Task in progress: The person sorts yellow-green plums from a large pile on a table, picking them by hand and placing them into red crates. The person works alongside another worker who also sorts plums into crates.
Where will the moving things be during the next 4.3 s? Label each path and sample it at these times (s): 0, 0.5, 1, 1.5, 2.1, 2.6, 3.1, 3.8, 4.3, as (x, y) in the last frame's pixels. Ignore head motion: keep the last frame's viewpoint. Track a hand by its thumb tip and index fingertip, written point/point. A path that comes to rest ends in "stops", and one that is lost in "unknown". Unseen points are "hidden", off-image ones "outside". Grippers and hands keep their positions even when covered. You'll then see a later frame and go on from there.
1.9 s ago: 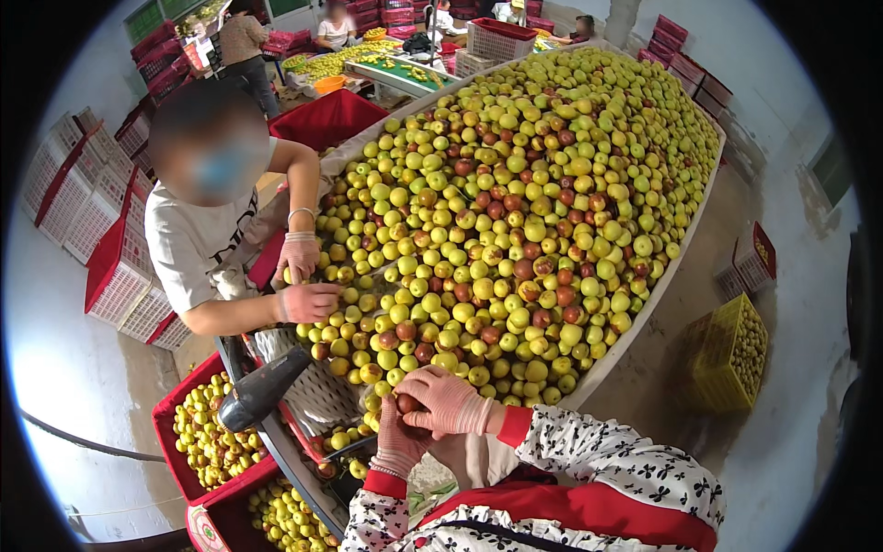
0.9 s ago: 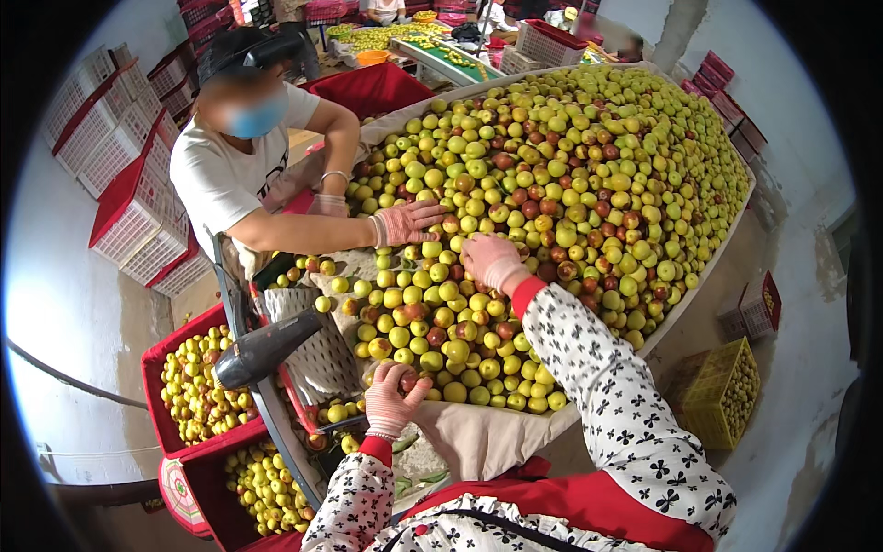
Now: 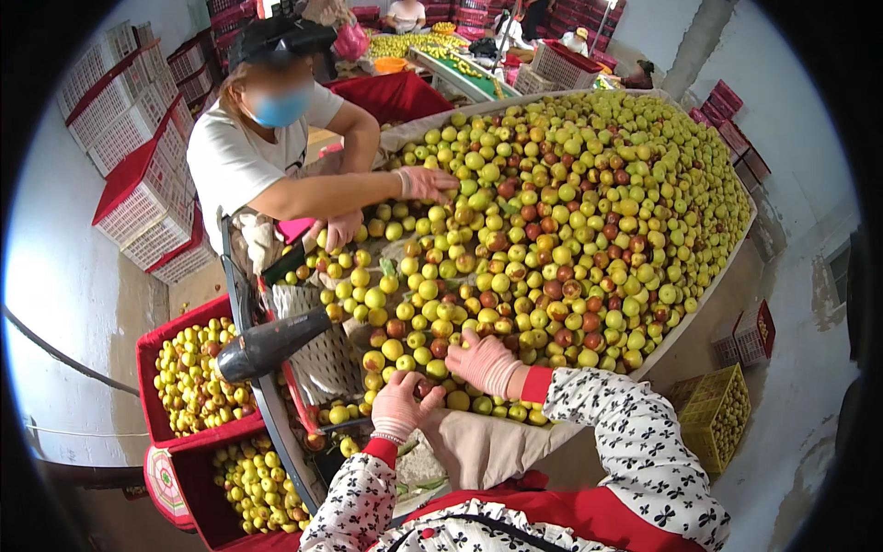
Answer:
handful of yellow-green plums: hidden (494, 296) (478, 187) (463, 243) (463, 270) (334, 428) (226, 496) hidden hidden
left hand: (443, 392)/(422, 386) (440, 392)/(418, 385) (441, 395)/(420, 389) (440, 394)/(420, 387) (446, 386)/(426, 381) (459, 378)/(441, 363) (465, 369)/(452, 351) (198, 411)/(204, 409) (391, 376)/(381, 357)
right hand: (461, 366)/(460, 362) (496, 263)/(478, 269) (474, 195)/(481, 181) (463, 263)/(460, 239) (457, 286)/(456, 272) (322, 400)/(311, 406) (233, 468)/(239, 450) (434, 389)/(421, 386) (444, 371)/(433, 368)

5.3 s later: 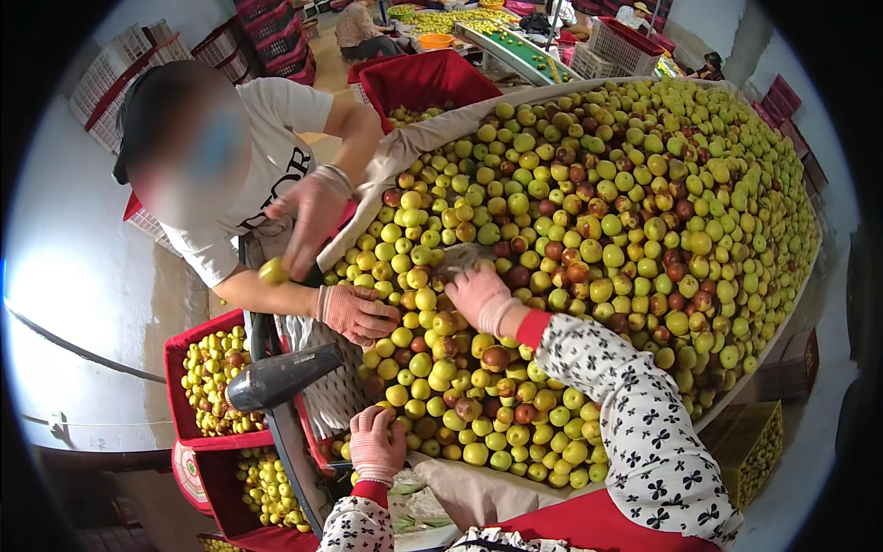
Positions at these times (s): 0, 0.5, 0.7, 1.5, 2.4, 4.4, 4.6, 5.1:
left hand: (398, 425)/(392, 414) (399, 424)/(393, 414) (396, 426)/(391, 415) (400, 426)/(394, 416) (382, 413)/(412, 399) (380, 413)/(423, 389) (371, 420)/(412, 390) (378, 411)/(425, 391)
right hand: (462, 299)/(459, 288) (537, 190)/(533, 179) (526, 188)/(521, 178) (521, 208)/(532, 204) (447, 417)/(437, 388) (427, 423)/(418, 388) (461, 369)/(455, 338) (531, 259)/(525, 243)

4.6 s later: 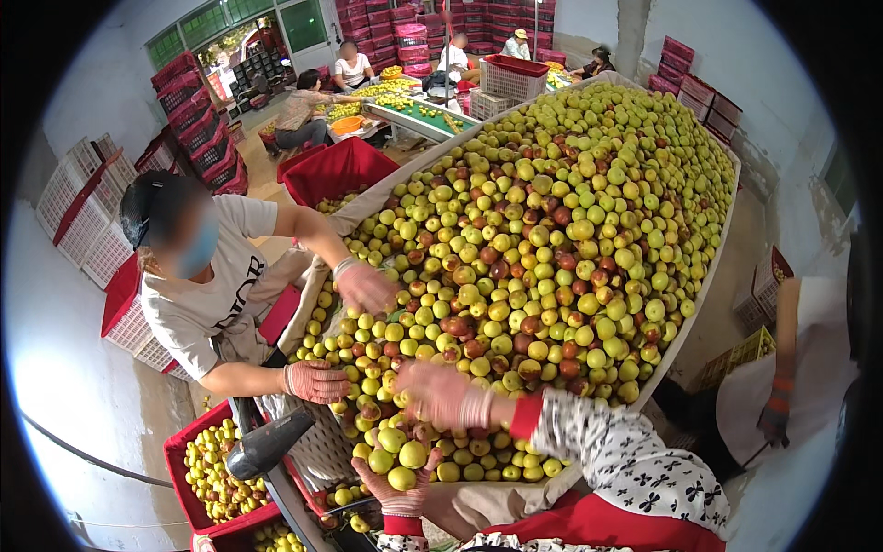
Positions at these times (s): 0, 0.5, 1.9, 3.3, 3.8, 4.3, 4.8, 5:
large handful of yellow-green plums: (395, 457) (401, 455) (408, 451) (435, 449) (435, 449) (439, 450) (382, 510) (351, 545)
few yellow-green plums: hidden hidden hidden hidden (523, 273) (534, 291) (516, 317) (432, 448)
left hand: (351, 456)/(381, 426) (357, 449)/(393, 425) (363, 447)/(392, 421) (385, 441)/(423, 414) (387, 443)/(424, 413) (386, 450)/(414, 423) (339, 513)/(356, 486) (314, 551)/(319, 526)
right hand: (414, 397)/(403, 374) (460, 296)/(452, 284) (510, 257)/(512, 246) (519, 267)/(521, 254) (509, 280)/(512, 258) (506, 316)/(513, 313) (497, 320)/(486, 305) (428, 459)/(405, 432)

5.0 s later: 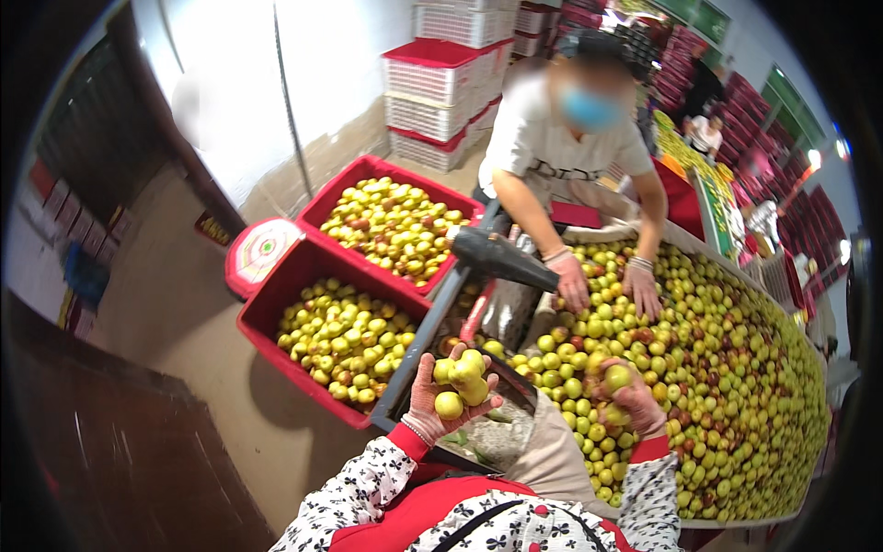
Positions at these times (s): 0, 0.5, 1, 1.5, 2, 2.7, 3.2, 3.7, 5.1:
large handful of yellow-green plums: (461, 382) (344, 369) hidden hidden hidden hidden hidden hidden hidden
few yellow-green plums: (615, 391) (367, 341) hidden hidden hidden hidden hidden hidden hidden
left hand: (423, 352)/(461, 343) (309, 361)/(333, 344) (321, 330)/(332, 330) (539, 390)/(548, 372) (596, 405)/(606, 389) (570, 421)/(582, 412) (571, 401)/(584, 391) (543, 380)/(549, 369) (551, 342)/(563, 332)
right hand: (616, 392)/(604, 364) (349, 334)/(346, 335) (405, 337)/(400, 329) (554, 446)/(549, 434) (576, 463)/(574, 452) (631, 341)/(639, 331) (648, 366)/(651, 351) (618, 386)/(615, 374) (585, 463)/(589, 446)

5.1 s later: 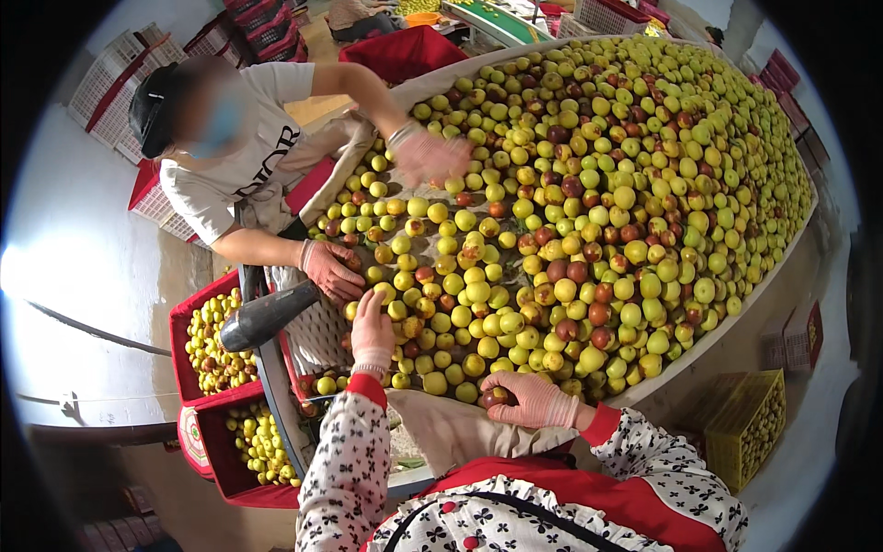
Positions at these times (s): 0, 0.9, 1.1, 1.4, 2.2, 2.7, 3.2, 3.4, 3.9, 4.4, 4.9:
handful of red-brown mottled plums: (495, 397) (489, 401) (456, 415) (443, 410) (403, 398) (391, 383) (409, 365) stops
left hand: (383, 317)/(384, 296) (424, 367)/(432, 361) (430, 390)/(457, 387) (414, 390)/(446, 383) (365, 384)/(397, 374) (353, 379)/(381, 358) (369, 354)/(400, 342) (374, 348)/(404, 337) (380, 350)/(413, 339) stops
right hand: (490, 416)/(486, 392) (485, 418)/(482, 394) (468, 419)/(461, 387) (430, 331)/(427, 318) (426, 346)/(417, 326) (400, 384)/(391, 357) (454, 264)/(456, 258) (430, 311)/(429, 296) (516, 197)/(521, 169) (471, 360)/(453, 324) (487, 346)/(483, 320)

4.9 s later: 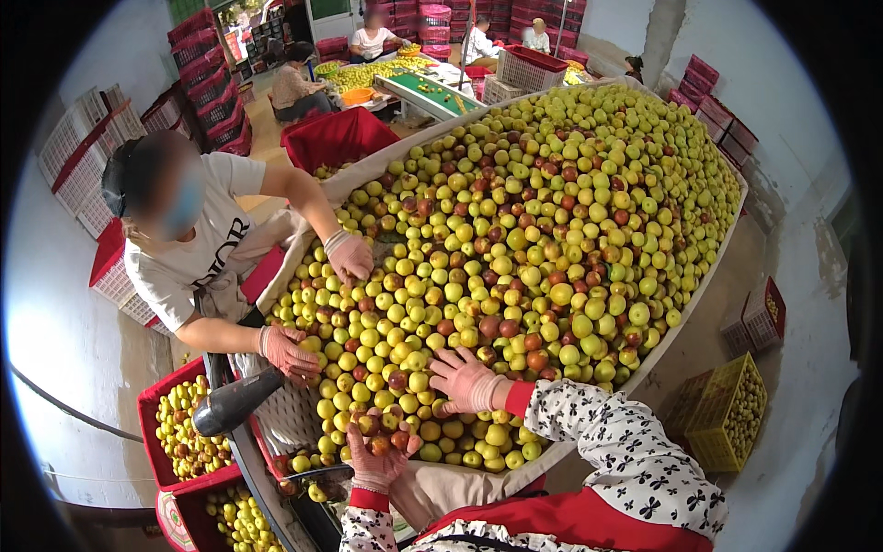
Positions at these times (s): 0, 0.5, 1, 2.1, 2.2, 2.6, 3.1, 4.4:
right hand: (445, 409)/(437, 385) (479, 269)/(479, 269) (433, 299)/(434, 297) (409, 237)/(406, 230) (413, 249)/(405, 243) (444, 230)/(449, 231) (465, 237)/(467, 231) (497, 227)/(501, 225)

